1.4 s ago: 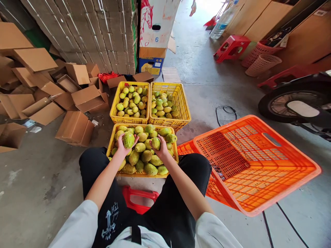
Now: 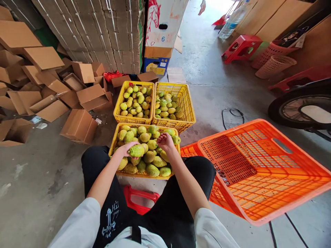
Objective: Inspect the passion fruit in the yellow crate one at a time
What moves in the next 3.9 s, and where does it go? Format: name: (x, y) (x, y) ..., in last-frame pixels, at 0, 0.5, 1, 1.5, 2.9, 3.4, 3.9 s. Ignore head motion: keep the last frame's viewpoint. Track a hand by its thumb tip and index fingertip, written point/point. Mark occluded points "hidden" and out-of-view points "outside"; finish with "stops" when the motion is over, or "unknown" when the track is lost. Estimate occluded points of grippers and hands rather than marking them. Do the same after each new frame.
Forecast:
large yellow passion fruit: (165, 155) (165, 155) (165, 155) (165, 155) hidden (164, 154) (164, 147)

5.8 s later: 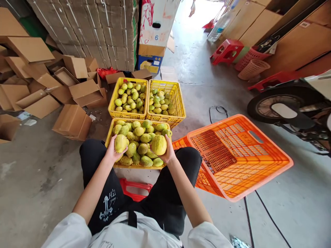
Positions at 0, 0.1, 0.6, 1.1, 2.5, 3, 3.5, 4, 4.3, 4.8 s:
yellow-green oval passion fruit: (121, 143) (123, 142) (121, 143) (125, 147) stops
large yellow passion fruit: (159, 145) (158, 142) (158, 141) (150, 145) (149, 144) (151, 142) (150, 144) (148, 143) stops
left hand: (117, 134)/(122, 133) (119, 135)/(124, 133) (119, 135)/(120, 135) (122, 138)/(128, 137) (127, 139)/(127, 138) (127, 138)/(132, 138) (127, 138)/(127, 140) (127, 138)/(129, 141) (125, 137)/(125, 138) (124, 139)/(128, 138)
right hand: (162, 132)/(158, 136) (160, 132)/(157, 136) (161, 129)/(159, 134) (149, 134)/(148, 138) (148, 135)/(149, 136) (154, 132)/(152, 136) (150, 135)/(150, 137) (147, 135)/(148, 137) stops

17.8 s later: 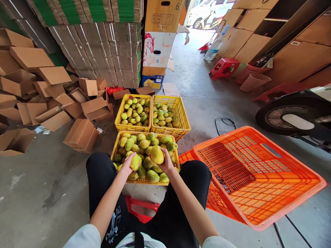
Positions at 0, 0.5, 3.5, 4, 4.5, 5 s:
left hand: (136, 153)/(134, 154) (135, 152)/(134, 153) (127, 152)/(133, 151) (133, 150)/(131, 152) (128, 152)/(132, 152) (128, 152)/(133, 151)

